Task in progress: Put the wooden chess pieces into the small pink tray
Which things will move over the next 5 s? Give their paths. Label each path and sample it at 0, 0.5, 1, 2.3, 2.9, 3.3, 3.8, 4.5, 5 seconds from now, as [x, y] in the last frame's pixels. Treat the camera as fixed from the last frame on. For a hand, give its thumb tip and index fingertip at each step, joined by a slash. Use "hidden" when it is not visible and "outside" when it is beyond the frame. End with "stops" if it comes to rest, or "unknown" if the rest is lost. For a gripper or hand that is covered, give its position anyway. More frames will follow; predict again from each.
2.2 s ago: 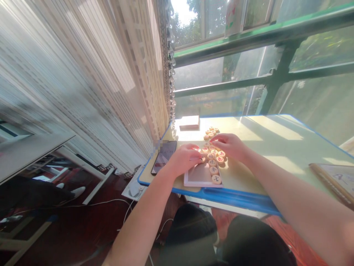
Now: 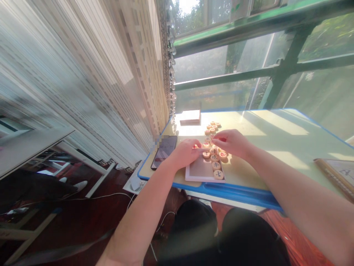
round wooden chess piece with black 士 character: hidden hidden hidden hidden hidden hidden hidden [220, 159] [216, 175]
left hand: [199, 151]/[202, 148] [201, 132]/[205, 132] [203, 137]/[210, 138] [201, 140]/[203, 141] [196, 140]/[204, 140] [196, 140]/[204, 139] [198, 138]/[205, 137] [204, 137]/[207, 136] [205, 138]/[208, 136]
right hand: [213, 141]/[214, 145] [219, 138]/[216, 140] [221, 142]/[219, 140] [219, 142]/[217, 143] [218, 143]/[216, 144] [220, 144]/[217, 142] [220, 143]/[217, 142] [221, 158]/[218, 160] [221, 173]/[216, 178]

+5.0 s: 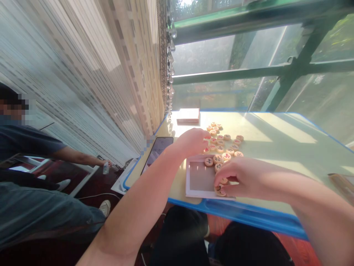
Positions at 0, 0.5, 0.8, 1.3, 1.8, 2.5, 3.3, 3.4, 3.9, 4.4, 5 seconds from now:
round wooden chess piece with black 士 character: [209, 162] [209, 162] [209, 162] [209, 162] [209, 162] [207, 161] [203, 169] stops
round wooden chess piece with black 士 character: [219, 188] [217, 187] [216, 186] [215, 184] [211, 170] [212, 168] [211, 172] stops
left hand: [206, 142]/[210, 139] [208, 142]/[210, 142] [208, 143]/[210, 141] [206, 142]/[209, 142] [206, 144]/[206, 146] [206, 143]/[207, 144] [206, 145]/[204, 148] [205, 145]/[206, 148] unknown
right hand: [227, 190]/[220, 195] [217, 191]/[215, 193] [219, 188]/[215, 194] [216, 186]/[215, 192] [209, 171]/[209, 177] [211, 171]/[207, 173] [209, 172]/[200, 175] [215, 161]/[207, 163] [223, 148]/[220, 148] [225, 149]/[221, 147] [228, 142]/[226, 140]

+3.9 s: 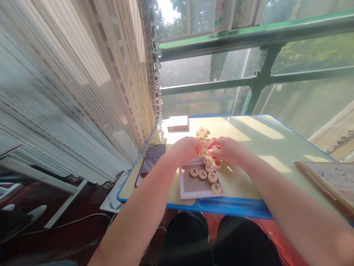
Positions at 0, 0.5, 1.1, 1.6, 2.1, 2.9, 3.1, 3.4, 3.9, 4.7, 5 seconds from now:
right hand: [212, 150]/[209, 150] [213, 151]/[210, 149] [214, 144]/[214, 143] [212, 141]/[207, 136] [211, 142]/[209, 137] [225, 199]/[224, 191] [223, 194]/[222, 183] [221, 193]/[220, 184] [223, 192]/[219, 184] stops

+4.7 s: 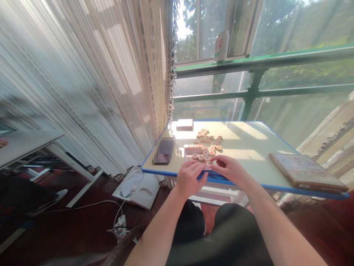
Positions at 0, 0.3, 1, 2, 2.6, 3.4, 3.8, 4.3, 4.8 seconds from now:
left hand: [206, 174]/[208, 166] [204, 172]/[207, 166] [200, 167]/[196, 154] [208, 126]/[208, 127] [203, 140]/[205, 140] [206, 135]/[206, 137] [205, 134]/[205, 134] [204, 133]/[209, 130] [201, 144]/[201, 142]
right hand: [211, 165]/[210, 163] [212, 165]/[211, 163] [213, 163]/[213, 156] [214, 136]/[217, 140] [215, 141]/[219, 145] [208, 138]/[208, 137] [207, 137]/[208, 134] [209, 133]/[208, 131] [211, 130]/[211, 130]

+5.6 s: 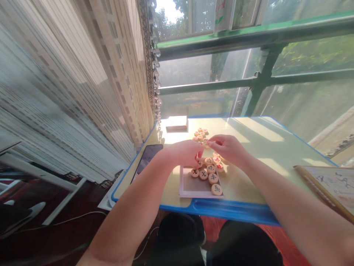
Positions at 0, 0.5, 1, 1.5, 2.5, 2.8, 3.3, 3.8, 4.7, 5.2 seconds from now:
round wooden chess piece with black 士 character: [195, 173] [195, 173] [195, 173] [195, 173] [195, 173] [197, 173] [201, 163] stops
left hand: [198, 165]/[199, 161] [193, 164]/[193, 166] [198, 164]/[194, 165] [198, 164]/[191, 165] [197, 166]/[191, 167] [197, 177]/[190, 172] [202, 164]/[193, 162] [204, 164]/[197, 161] [198, 163]/[196, 164] [202, 165]/[196, 165]
right hand: [210, 143]/[207, 146] [210, 144]/[208, 147] [208, 150]/[211, 157] [206, 153]/[215, 160] [207, 159]/[211, 161] [205, 157]/[211, 161] [205, 157]/[212, 161] [206, 152]/[217, 159] stops

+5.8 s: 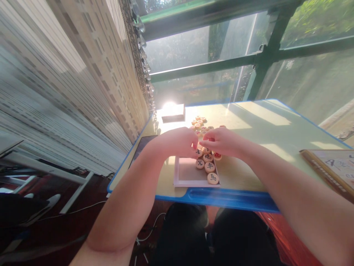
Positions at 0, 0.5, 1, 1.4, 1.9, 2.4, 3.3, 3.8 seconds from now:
left hand: [197, 156]/[194, 152] [195, 155]/[185, 156] [196, 156]/[187, 156] [198, 155]/[186, 156] [196, 157]/[188, 155] [198, 156]/[188, 153] [200, 165]/[185, 158] [194, 161]/[184, 160]
right hand: [203, 144]/[210, 148] [204, 143]/[209, 147] [202, 148]/[201, 148] [204, 153]/[199, 157] [204, 154]/[199, 157] [204, 151]/[199, 155] [209, 139]/[206, 143] [209, 139]/[206, 144]

